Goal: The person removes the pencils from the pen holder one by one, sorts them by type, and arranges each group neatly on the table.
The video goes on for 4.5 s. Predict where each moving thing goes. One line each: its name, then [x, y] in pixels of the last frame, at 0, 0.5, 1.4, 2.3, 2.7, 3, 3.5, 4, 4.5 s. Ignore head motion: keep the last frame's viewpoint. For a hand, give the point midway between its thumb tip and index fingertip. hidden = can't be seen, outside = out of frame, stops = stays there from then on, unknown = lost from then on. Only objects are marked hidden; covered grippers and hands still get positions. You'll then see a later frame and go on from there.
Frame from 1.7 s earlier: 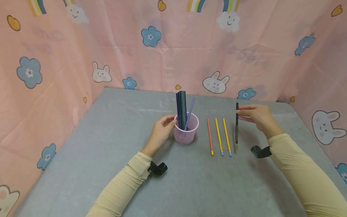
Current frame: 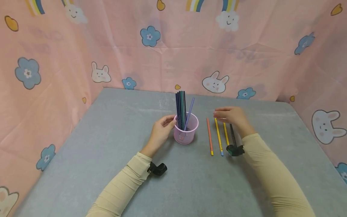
purple pencil: [190, 113] [190, 113] [189, 113] [199, 105] [210, 104] [221, 104] [230, 117] [239, 124] [244, 129]
right hand: [219, 111] [201, 106] [196, 104] [210, 88] [220, 88] [228, 91] [239, 99] [244, 105] [247, 111]

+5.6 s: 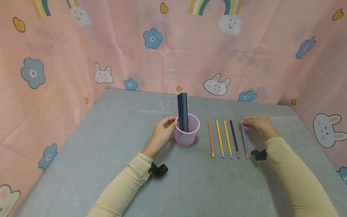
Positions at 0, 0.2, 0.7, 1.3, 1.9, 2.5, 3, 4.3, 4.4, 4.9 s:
right hand: [244, 121] [243, 121] [242, 123] [243, 122] [238, 112] [221, 114] [206, 117] [202, 120] stops

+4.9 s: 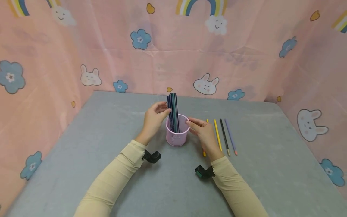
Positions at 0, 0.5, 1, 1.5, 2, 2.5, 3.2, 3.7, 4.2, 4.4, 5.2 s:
dark blue striped pencil: [169, 113] [170, 114] [168, 112] [167, 104] [163, 99] [159, 105] [157, 120] [159, 127] [157, 131] stops
left hand: [174, 106] [175, 106] [172, 101] [170, 91] [166, 87] [162, 91] [165, 105] [165, 114] [165, 119] [164, 120] [164, 122]

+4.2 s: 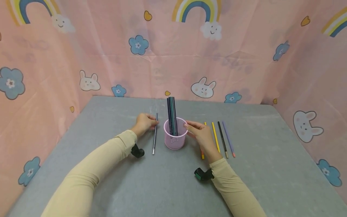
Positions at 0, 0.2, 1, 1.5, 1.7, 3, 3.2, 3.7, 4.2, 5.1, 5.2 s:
dark blue striped pencil: hidden hidden hidden hidden hidden [170, 115] [170, 115] [170, 115] [170, 115] [168, 107] [167, 106]
left hand: [163, 122] [163, 123] [162, 125] [161, 117] [163, 115] [173, 112] [173, 111] [174, 111] [175, 110] [172, 97] [171, 96]

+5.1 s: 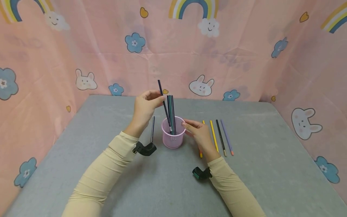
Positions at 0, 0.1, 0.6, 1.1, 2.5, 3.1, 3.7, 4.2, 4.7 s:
dark blue striped pencil: [165, 106] [164, 105] [159, 107] [156, 115] [145, 129] [144, 131] [144, 134] stops
left hand: [169, 96] [168, 95] [164, 96] [162, 103] [154, 118] [152, 121] [152, 125] [152, 121] [164, 111]

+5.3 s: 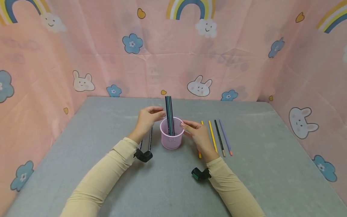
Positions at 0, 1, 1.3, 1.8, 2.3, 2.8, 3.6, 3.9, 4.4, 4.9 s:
dark blue striped pencil: [168, 115] [168, 115] [168, 115] [161, 109] [154, 103] [145, 104] [137, 122] [136, 127] [135, 133] [135, 134]
left hand: [170, 111] [173, 109] [173, 108] [166, 99] [157, 92] [149, 93] [146, 110] [145, 115] [144, 122] [144, 124]

